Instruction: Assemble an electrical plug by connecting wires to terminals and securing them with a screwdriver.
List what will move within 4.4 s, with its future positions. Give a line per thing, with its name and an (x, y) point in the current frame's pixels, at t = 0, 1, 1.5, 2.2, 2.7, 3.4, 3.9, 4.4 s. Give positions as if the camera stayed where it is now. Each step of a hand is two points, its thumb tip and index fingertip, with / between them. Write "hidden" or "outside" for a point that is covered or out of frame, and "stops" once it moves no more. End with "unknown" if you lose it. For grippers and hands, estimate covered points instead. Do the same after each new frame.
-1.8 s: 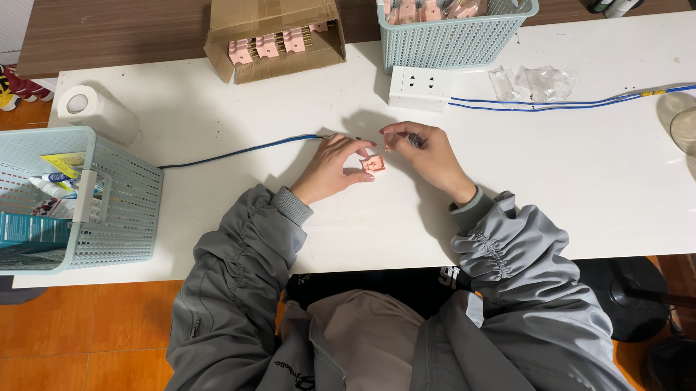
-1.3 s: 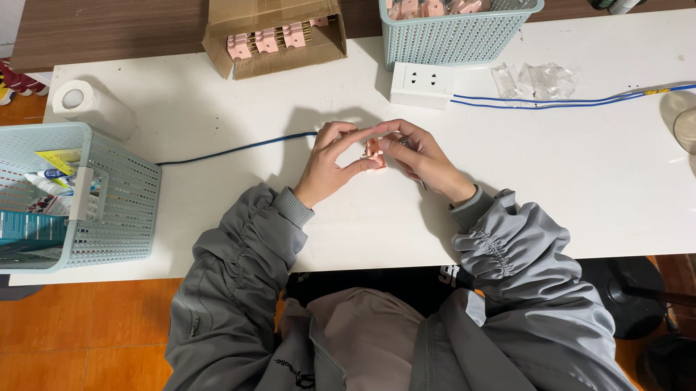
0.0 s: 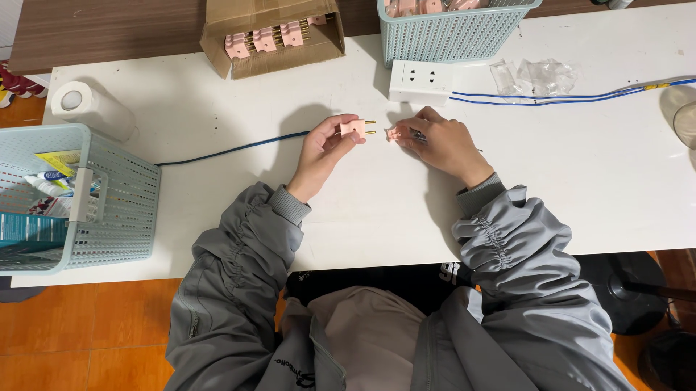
clear-handled screwdriver: (419, 136) (398, 156) (406, 121) (414, 113) (395, 129) (385, 134) (383, 137) (381, 141)
pink plug base with brass prongs: (355, 128) (369, 157) (362, 163) (364, 161) stops
brass terminal pin: (370, 122) (380, 150) (375, 156) (376, 155) (377, 154) hidden hidden hidden
left hand: (356, 135)/(356, 118) (371, 171)/(372, 143) (370, 173)/(371, 157) (369, 172)/(366, 157) (372, 166)/(365, 161) (372, 165)/(364, 160) (373, 167)/(362, 161) (374, 171)/(370, 163)
right hand: (398, 143)/(400, 127) (374, 167)/(375, 148) (394, 129)/(393, 105) (410, 113)/(420, 87) (390, 131)/(399, 112) (377, 142)/(389, 124) (377, 140)/(381, 125) (381, 142)/(374, 125)

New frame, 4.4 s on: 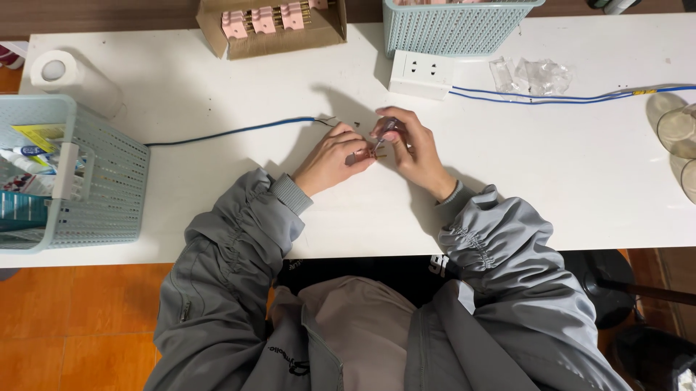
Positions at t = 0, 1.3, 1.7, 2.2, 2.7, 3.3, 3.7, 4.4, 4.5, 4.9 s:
clear-handled screwdriver: (384, 131) (382, 140) (379, 139) (380, 135) (382, 131) (437, 99) (415, 94) (430, 97) (432, 98) (424, 103)
left hand: (373, 162)/(368, 154) (372, 164)/(371, 154) (371, 164)/(371, 154) (370, 163)/(367, 150) (371, 162)/(362, 150) (363, 147)/(361, 129) (367, 129)/(364, 122) (376, 126)/(377, 108) (406, 188)/(407, 175) outside/(369, 385)
right hand: (383, 132)/(378, 114) (376, 144)/(370, 121) (375, 145)/(371, 123) (375, 145)/(370, 122) (377, 140)/(372, 114) (439, 101)/(445, 68) (419, 103)/(410, 78) (425, 97)/(422, 84) (427, 97)/(427, 87) (423, 101)/(425, 94)

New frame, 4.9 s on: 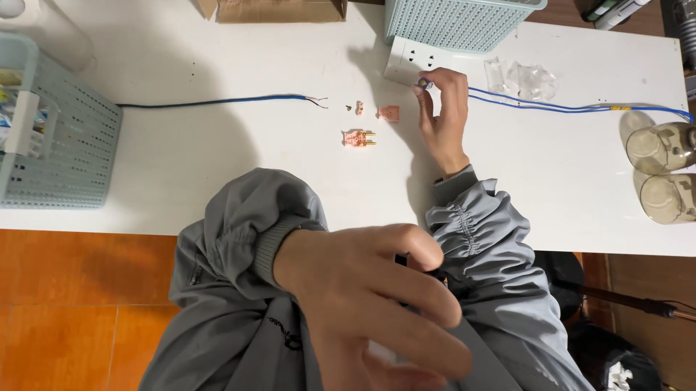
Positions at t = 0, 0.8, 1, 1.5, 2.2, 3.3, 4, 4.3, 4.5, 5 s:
clear-handled screwdriver: (423, 84) (431, 86) (429, 86) (415, 89) (408, 88) stops
blue cable with stripped ends: (221, 101) (221, 101) (221, 101) (209, 98) (218, 92) (231, 112) stops
left hand: (416, 372)/(352, 358) (413, 193)/(401, 163) (350, 90)/(333, 78) (310, 107)/(306, 91) (309, 78)/(307, 84) (355, 112)/(352, 117) (355, 111)/(351, 116) (354, 112)/(348, 118) (353, 111)/(347, 116) (350, 102)/(344, 111)
right hand: (420, 84)/(424, 76) (423, 89)/(429, 79) (416, 92)/(420, 82) (412, 96)/(412, 83) (392, 108)/(396, 93) (368, 114)/(371, 109) (374, 109)/(374, 102) (372, 109)/(371, 107) (370, 109)/(371, 108) (362, 115)/(369, 105)

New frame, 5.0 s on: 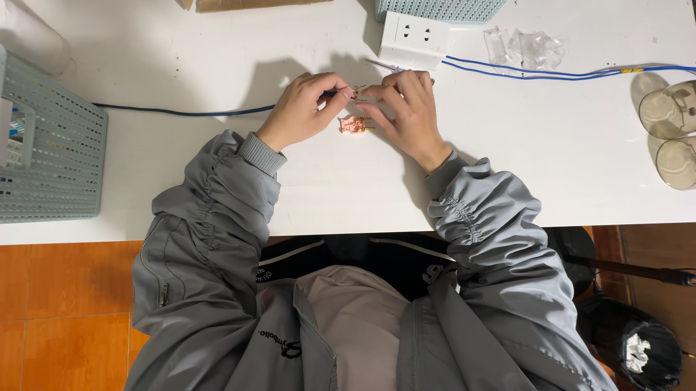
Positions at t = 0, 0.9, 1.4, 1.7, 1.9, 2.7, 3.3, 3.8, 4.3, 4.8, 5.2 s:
pink plug base with brass prongs: (353, 125) (353, 125) (358, 124) (357, 122) (357, 121) (366, 130) (444, 153) (344, 116) stops
blue cable with stripped ends: (225, 113) (222, 113) (222, 112) (226, 111) (229, 112) (230, 67) (340, 70) (205, 97) (206, 107) (204, 106) (202, 102)
brass terminal pin: (365, 119) (365, 119) (369, 117) (369, 117) (366, 118) hidden hidden hidden hidden (351, 106) (367, 92)
left hand: (347, 92)/(341, 102) (352, 103)/(344, 101) (352, 129)/(350, 112) (355, 129)/(347, 111) (355, 129)/(344, 114) (362, 139)/(360, 124) (435, 162)/(443, 143) (342, 109)/(340, 105) (342, 105)/(343, 106) (345, 112)/(341, 105) (323, 94)/(319, 98)
right hand: (360, 105)/(367, 93) (368, 106)/(378, 87) (365, 131)/(371, 111) (367, 126)/(373, 111) (372, 121)/(372, 112) (378, 136)/(381, 129) (453, 159)/(460, 157) (359, 111)/(362, 106) (353, 109)/(353, 103) (350, 109)/(353, 102) (364, 96)/(366, 90)

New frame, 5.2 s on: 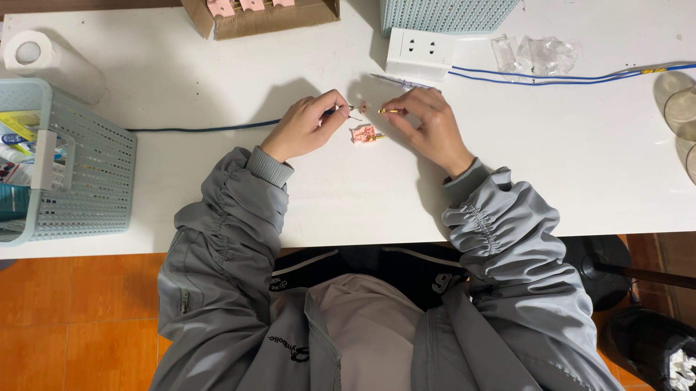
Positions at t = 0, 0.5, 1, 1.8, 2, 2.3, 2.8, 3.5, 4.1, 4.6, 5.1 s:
brass terminal pin: (387, 111) (382, 111) (374, 117) (378, 113) (381, 112) (381, 112) (377, 112) (371, 120) (368, 123) stops
left hand: (345, 114)/(341, 117) (350, 116)/(344, 121) (351, 120)/(348, 121) (353, 117)/(350, 125) (353, 116)/(348, 125) (353, 116)/(348, 126) (356, 119)/(343, 129) (357, 122)/(350, 131) (358, 125)/(354, 136) stops
right hand: (384, 114)/(386, 109) (380, 114)/(379, 109) (373, 119)/(374, 115) (377, 116)/(378, 112) (378, 115)/(378, 111) (377, 115)/(378, 111) (378, 116)/(377, 112) (373, 122)/(373, 117) (370, 124)/(372, 119) stops

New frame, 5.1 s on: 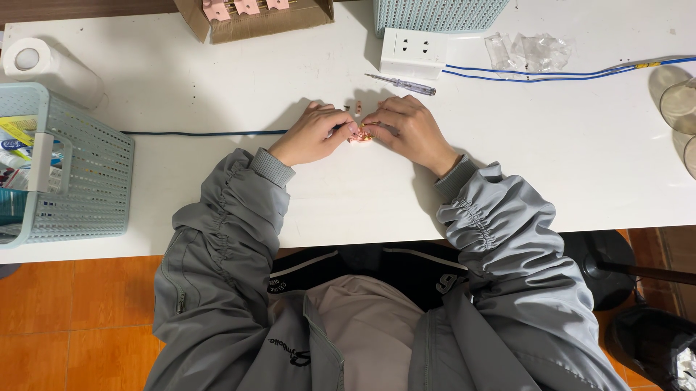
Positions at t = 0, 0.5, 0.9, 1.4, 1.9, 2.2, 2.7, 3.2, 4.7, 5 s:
left hand: (354, 125)/(349, 138) (358, 153)/(356, 115) (349, 145)/(355, 119) (349, 143)/(357, 124) (350, 142)/(361, 125) (350, 142)/(362, 126) (350, 143)/(364, 127) (348, 143)/(362, 120) (349, 144)/(357, 136) (350, 144)/(358, 137)

